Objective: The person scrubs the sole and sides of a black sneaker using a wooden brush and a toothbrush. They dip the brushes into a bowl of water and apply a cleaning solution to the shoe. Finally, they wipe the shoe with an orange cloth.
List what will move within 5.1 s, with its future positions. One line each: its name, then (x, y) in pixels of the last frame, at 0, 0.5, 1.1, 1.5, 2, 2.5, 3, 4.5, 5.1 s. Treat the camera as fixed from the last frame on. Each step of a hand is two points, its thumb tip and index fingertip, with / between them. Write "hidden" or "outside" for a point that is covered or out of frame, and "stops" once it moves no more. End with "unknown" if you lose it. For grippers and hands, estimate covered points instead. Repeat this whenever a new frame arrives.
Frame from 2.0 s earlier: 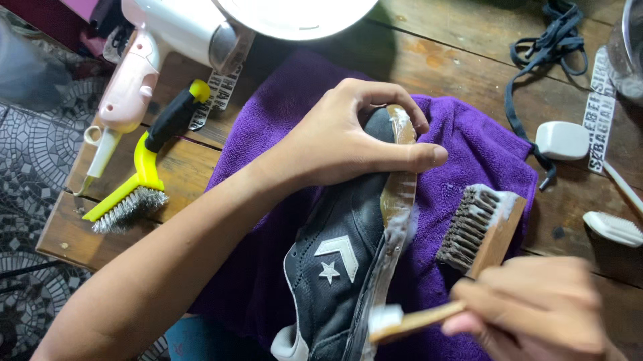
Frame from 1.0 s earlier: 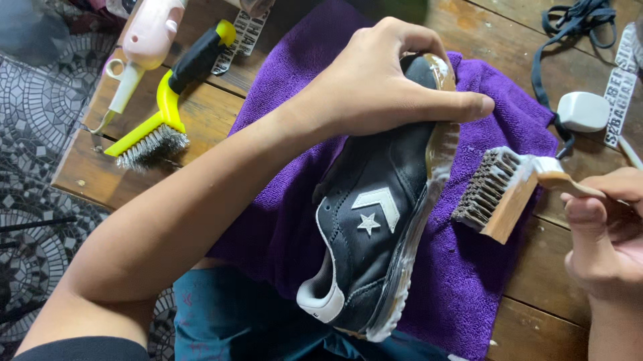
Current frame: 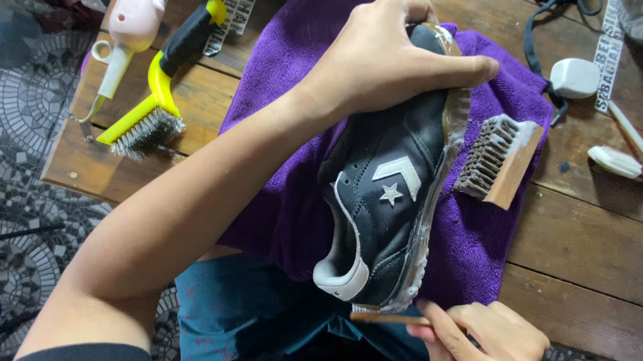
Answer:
wooden toothbrush: (407, 320) (448, 322) (431, 326) (412, 322) (409, 330) (412, 333) (405, 328) (404, 328) (429, 334)
right hand: (424, 322)/(429, 305) (455, 316)/(453, 299) (448, 325)/(453, 307) (423, 325)/(434, 316) (422, 323)/(426, 327) (427, 331)/(433, 321) (425, 330)/(434, 319) (424, 335)/(430, 322) (432, 339)/(441, 320)

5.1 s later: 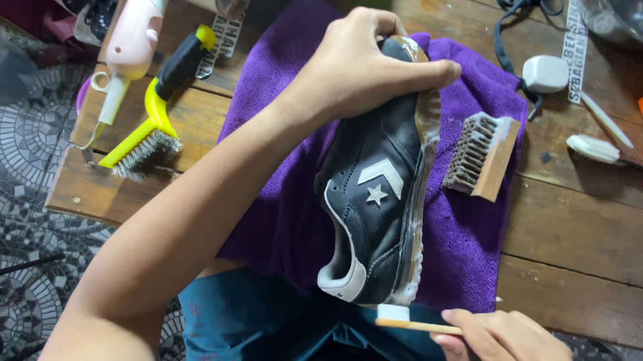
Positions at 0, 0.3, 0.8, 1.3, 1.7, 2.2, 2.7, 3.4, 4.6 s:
black sneaker: (380, 174) (378, 175) (380, 173) (379, 165) (381, 160) (380, 152) (382, 143) (378, 135) (379, 133)
wooden toothbrush: (430, 327) (456, 315) (453, 249) (463, 226) (451, 252) (460, 205) (479, 140) (476, 107) (483, 74)
left hand: (458, 69)/(388, 67) (459, 69)/(403, 73) (463, 66)/(414, 70) (461, 64)/(412, 68) (463, 64)/(416, 65) (460, 64)/(412, 61) (462, 52)/(409, 56) (448, 44)/(408, 53) (448, 9)/(413, 57)
right hand: (432, 332)/(440, 313) (461, 318)/(462, 296) (462, 260)/(459, 234) (465, 239)/(467, 216) (463, 242)/(460, 220) (472, 208)/(471, 185) (500, 132)/(491, 115) (494, 106)/(485, 88) (495, 82)/(502, 84)

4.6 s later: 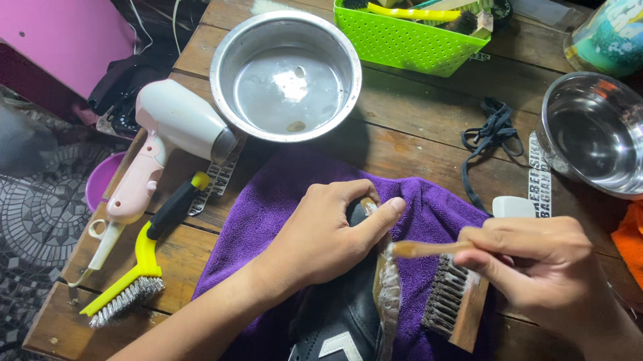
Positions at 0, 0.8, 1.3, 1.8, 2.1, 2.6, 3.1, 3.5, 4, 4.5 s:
black sneaker: (344, 316) (341, 321) (345, 331) outside outside outside outside outside (264, 266) (316, 320)
wooden toothbrush: (444, 248) (433, 246) (509, 210) (632, 345) outside outside outside outside outside outside
purple towel: (342, 279) (342, 279) (342, 279) (342, 279) (342, 279) (342, 279) (342, 279) (342, 279) (342, 279) (378, 313)
left hand: (403, 204)/(377, 236) (394, 214)/(373, 235) (400, 200)/(379, 239) (377, 238)/(292, 290) outside/(336, 251) outside outside outside/(203, 346) outside/(118, 269) outside/(207, 350)
right hand: (454, 261)/(463, 257) (448, 259)/(450, 240) (533, 236)/(514, 220) outside/(608, 344) outside outside outside outside outside outside

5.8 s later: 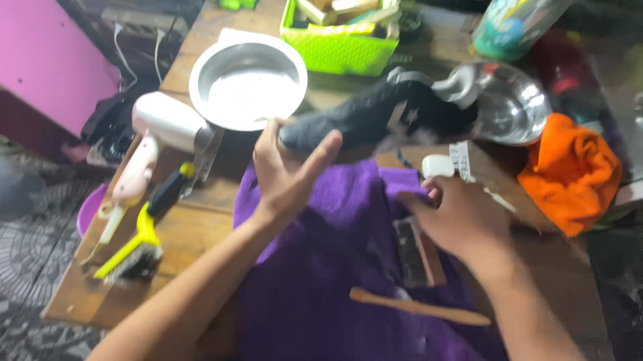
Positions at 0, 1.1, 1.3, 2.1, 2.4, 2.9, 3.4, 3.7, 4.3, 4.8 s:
black sneaker: (382, 118) (397, 159) (383, 137) (383, 137) (391, 133) (407, 131) (399, 132) (404, 138) (377, 121) (279, 271)
orange cloth: (571, 172) (578, 165) outside (499, 141) (487, 153) (455, 182) (463, 164) (451, 172) (545, 195) (525, 204)
left hand: (340, 139)/(307, 133) (340, 160)/(324, 164) (324, 146)/(314, 155) (343, 163)/(319, 169) (350, 168)/(323, 173) (341, 159)/(321, 169) (334, 156)/(318, 168) (337, 154)/(324, 164) (306, 130)/(302, 137) (219, 311)/(195, 286)
right hand: (406, 197)/(423, 196) (617, 150)/(625, 143) outside (475, 145)/(492, 122) (450, 162)/(455, 143) (369, 211)/(361, 222) (462, 175)/(481, 154) (419, 208)/(404, 196) (566, 173)/(606, 157) (481, 190)/(486, 196)

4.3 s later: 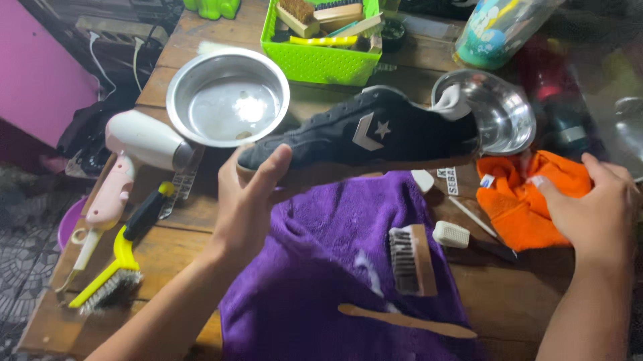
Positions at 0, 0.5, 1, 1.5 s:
black sneaker: (360, 138) (265, 292) (230, 323) (235, 317)
orange cloth: (532, 199) (510, 217) stops
left hand: (286, 149)/(283, 156) (202, 340)/(179, 312) outside outside
right hand: (553, 176)/(592, 160) (467, 202)/(472, 208) (453, 326)/(448, 308) (404, 331)/(406, 318)

